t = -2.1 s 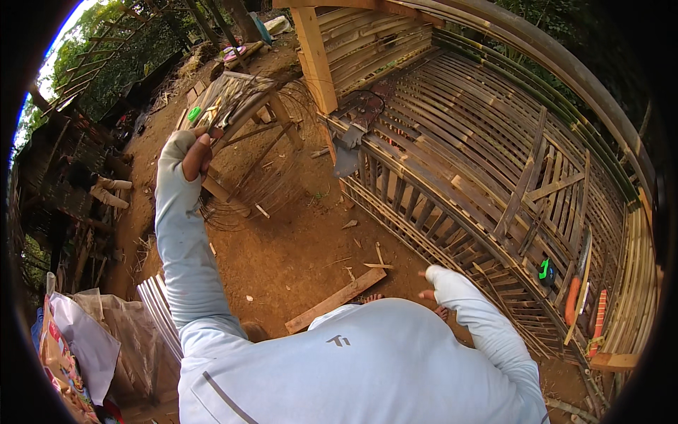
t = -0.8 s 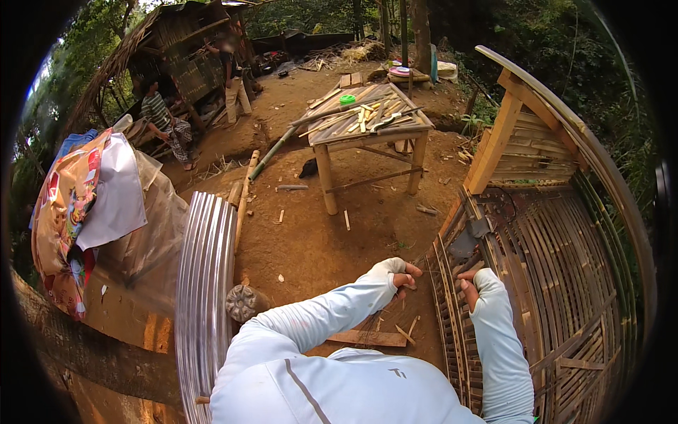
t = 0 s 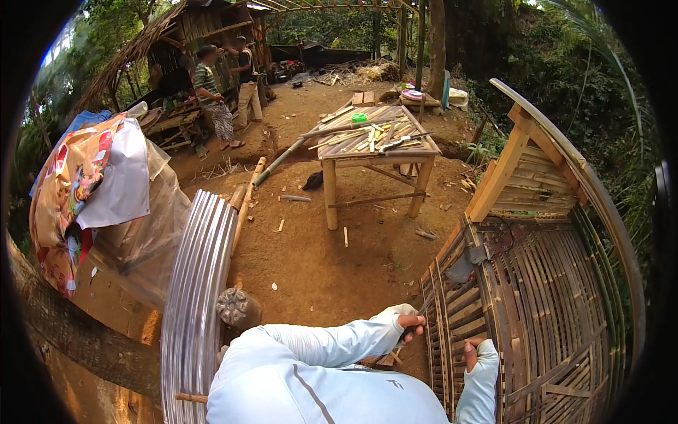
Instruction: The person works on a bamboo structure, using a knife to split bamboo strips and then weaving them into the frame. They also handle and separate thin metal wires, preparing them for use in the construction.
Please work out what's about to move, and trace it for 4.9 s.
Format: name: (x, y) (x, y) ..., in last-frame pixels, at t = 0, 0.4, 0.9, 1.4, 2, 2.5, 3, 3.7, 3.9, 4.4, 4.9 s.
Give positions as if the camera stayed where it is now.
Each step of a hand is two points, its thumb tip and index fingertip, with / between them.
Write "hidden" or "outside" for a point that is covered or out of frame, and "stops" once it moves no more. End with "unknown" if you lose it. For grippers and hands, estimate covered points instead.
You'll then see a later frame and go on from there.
coil of thin metal wire: (408, 329) (419, 326) (417, 324) (430, 322) (419, 314) (404, 297) (414, 305) (437, 290) (443, 300) (459, 313) (467, 313)
rusty long-handled cutting pliers: (528, 413) (528, 413) (528, 413) (528, 413) (510, 412) (490, 410) (470, 386) (479, 375) (477, 345) (474, 349) (481, 353)
left hand: (422, 318)/(420, 322) (424, 330)/(417, 331) (419, 300)/(418, 305) (431, 290)/(434, 297) (430, 312)/(423, 322) (410, 301)/(409, 306) (421, 307)/(419, 310) (435, 303)/(427, 303) (439, 312)/(433, 311) (453, 323)/(441, 325) (452, 321)/(445, 325)
right hand: (468, 343)/(467, 343) (469, 362)/(479, 352) (462, 399)/(471, 395) outside (541, 406)/(550, 408) (503, 397)/(502, 395) (470, 392)/(462, 391) (470, 394)/(476, 387) (487, 384)/(486, 371) (494, 384)/(494, 370) (501, 382)/(500, 373)

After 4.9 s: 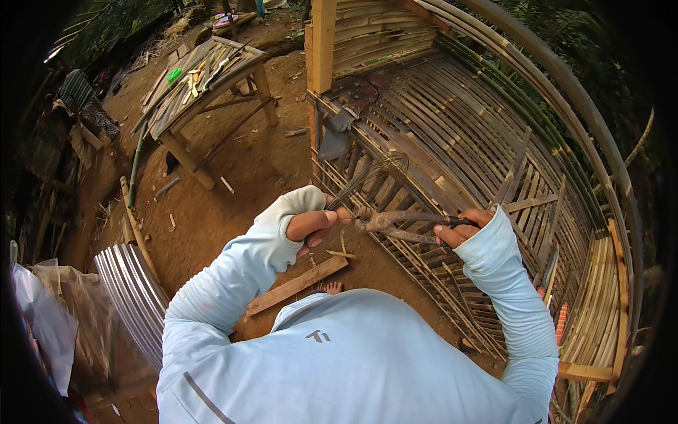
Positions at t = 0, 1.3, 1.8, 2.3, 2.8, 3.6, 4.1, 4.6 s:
coil of thin metal wire: (347, 193) (354, 187) (357, 195) (347, 203) (349, 207) (403, 210) (404, 194) (414, 217)
rusty long-handled cutting pliers: (400, 224) (407, 221) (414, 229) (415, 233) (410, 236) (439, 221) (430, 241) (437, 222)
left hand: (333, 214)/(334, 220) (337, 212)/(344, 216) (342, 219)/(317, 228) (343, 225)/(353, 228) (346, 226)/(349, 235) (398, 229)/(395, 236) (399, 210)/(392, 218) (408, 224)/(399, 234)
right hand: (448, 240)/(440, 232) (457, 242)/(446, 229) (464, 248)/(452, 235) (465, 258)/(451, 240) (454, 259)/(443, 230) (456, 231)/(467, 231) (424, 274)/(441, 271) (445, 241)/(453, 241)

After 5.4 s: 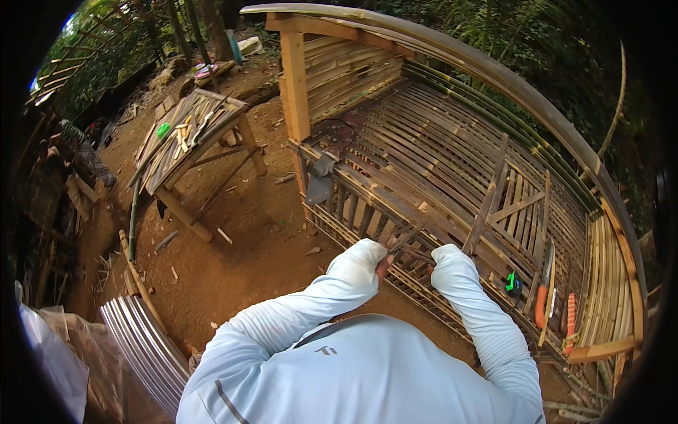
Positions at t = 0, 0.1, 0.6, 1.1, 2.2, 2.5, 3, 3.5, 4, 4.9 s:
coil of thin metal wire: (396, 246) (376, 234) (384, 254) (402, 260) (396, 203) (419, 157) (432, 187) stops
rusty long-handled cutting pliers: (420, 254) (413, 263) (407, 271) (398, 281) (488, 294) (495, 303) (488, 300) (454, 307) (490, 252) (483, 233)
short cut piece of thin wire: hidden hidden hidden hidden hidden hidden hidden (410, 301) (277, 218) (255, 237)
left hand: (390, 257)/(381, 262) (377, 245)/(368, 253) (394, 274)/(381, 275) (379, 243)/(369, 258) (375, 194)/(376, 200) (400, 136)/(412, 140) (475, 308)/(476, 297) (422, 292)/(411, 296) (266, 205)/(277, 193) (241, 231)/(251, 218)
right hand: (433, 267)/(435, 264) (427, 282)/(436, 277) (437, 286)/(431, 281) (416, 308)/(422, 306) (464, 310)/(474, 319) (465, 319)/(473, 329) (467, 316)/(474, 324) (455, 326)/(451, 319) (498, 256)/(492, 267) (474, 245)/(486, 232)

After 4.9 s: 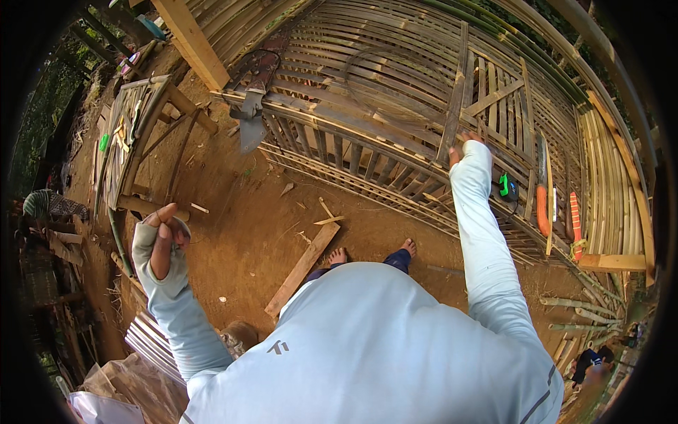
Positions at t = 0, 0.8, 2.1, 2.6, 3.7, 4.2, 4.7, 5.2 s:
rusty long-handled cutting pliers: (464, 132) (483, 154) (483, 154) (483, 154) (483, 154) (483, 154) hidden hidden
short cut piece of thin wire: (180, 225) (131, 265) (514, 359) (517, 379) (504, 402) (494, 401) (481, 389) (479, 388)
left hand: (162, 227)/(169, 205) (101, 274)/(101, 253) (526, 353)/(527, 347) (498, 368)/(501, 366) (499, 400)/(498, 399) (487, 393)/(491, 396) (476, 387)/(482, 387) (474, 382)/(478, 382)
right hand: (456, 149)/(468, 132) (395, 269)/(391, 266) (460, 386)/(461, 379) (534, 400)/(547, 384) (514, 407)/(514, 405) (503, 408)/(502, 405) (487, 389)/(489, 389) (490, 392)/(492, 387)

